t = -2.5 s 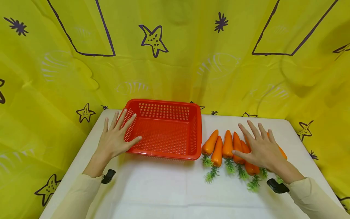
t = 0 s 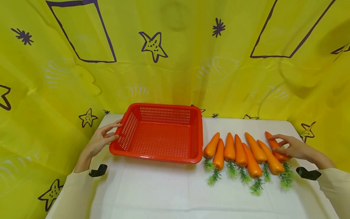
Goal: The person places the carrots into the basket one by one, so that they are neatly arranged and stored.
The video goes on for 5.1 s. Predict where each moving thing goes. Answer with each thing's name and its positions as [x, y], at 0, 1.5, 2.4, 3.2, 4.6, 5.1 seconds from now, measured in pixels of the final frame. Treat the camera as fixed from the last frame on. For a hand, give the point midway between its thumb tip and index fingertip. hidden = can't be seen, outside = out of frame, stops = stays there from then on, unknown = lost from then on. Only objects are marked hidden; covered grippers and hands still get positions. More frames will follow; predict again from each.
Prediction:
orange toy carrot: [277, 147] [224, 119] [153, 126] [138, 136] stops
right hand: [274, 146] [224, 117] [151, 122] [139, 133] [155, 130] [179, 124]

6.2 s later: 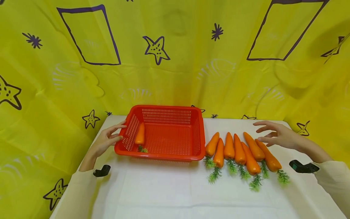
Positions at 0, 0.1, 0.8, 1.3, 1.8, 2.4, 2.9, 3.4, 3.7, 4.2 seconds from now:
orange toy carrot: [269, 156] [269, 156] [269, 156] [268, 155] [269, 156] [275, 151] [275, 134] [262, 125] [243, 118] [206, 116]
right hand: [260, 132] [263, 135] [267, 150] [267, 150] [266, 150] [270, 146] [274, 129] [263, 121] [242, 113] [203, 110]

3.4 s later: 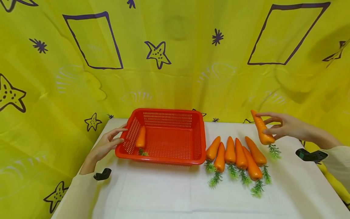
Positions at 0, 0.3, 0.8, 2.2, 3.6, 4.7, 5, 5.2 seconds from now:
orange toy carrot: [262, 129] [243, 121] [206, 119] [154, 136] [148, 139] stops
right hand: [264, 124] [243, 117] [204, 114] [152, 131] [149, 134] [179, 121] [194, 120] [205, 120]

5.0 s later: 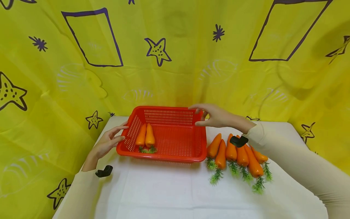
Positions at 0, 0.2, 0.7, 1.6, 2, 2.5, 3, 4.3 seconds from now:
orange toy carrot: [259, 155] [259, 155] [259, 155] [259, 155] [257, 150] [257, 150] [258, 150] [261, 135]
right hand: [195, 118] [206, 118] [228, 123] [252, 138] [255, 145] [254, 145] [254, 144] [258, 130]

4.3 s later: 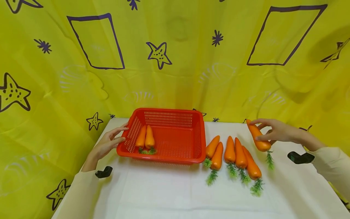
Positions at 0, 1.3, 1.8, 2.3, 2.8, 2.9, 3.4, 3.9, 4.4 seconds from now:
orange toy carrot: [259, 136] [213, 119] [186, 120] [167, 129] [160, 136] [159, 137] [158, 138] [159, 138] [161, 137]
right hand: [256, 132] [210, 115] [183, 117] [164, 126] [158, 133] [157, 133] [157, 134] [157, 134] [161, 132]

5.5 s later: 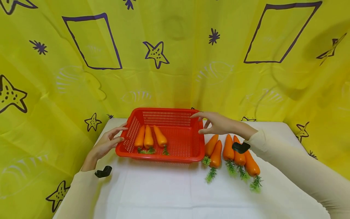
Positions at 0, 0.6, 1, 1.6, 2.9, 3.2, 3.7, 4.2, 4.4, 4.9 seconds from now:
orange toy carrot: [250, 163] [250, 163] [250, 163] [250, 163] [250, 159] [251, 160] [257, 155] [255, 143] [256, 140] [247, 129]
right hand: [198, 125] [240, 131] [252, 135] [251, 146] [250, 157] [250, 157] [258, 152] [258, 139] [258, 135] [249, 126]

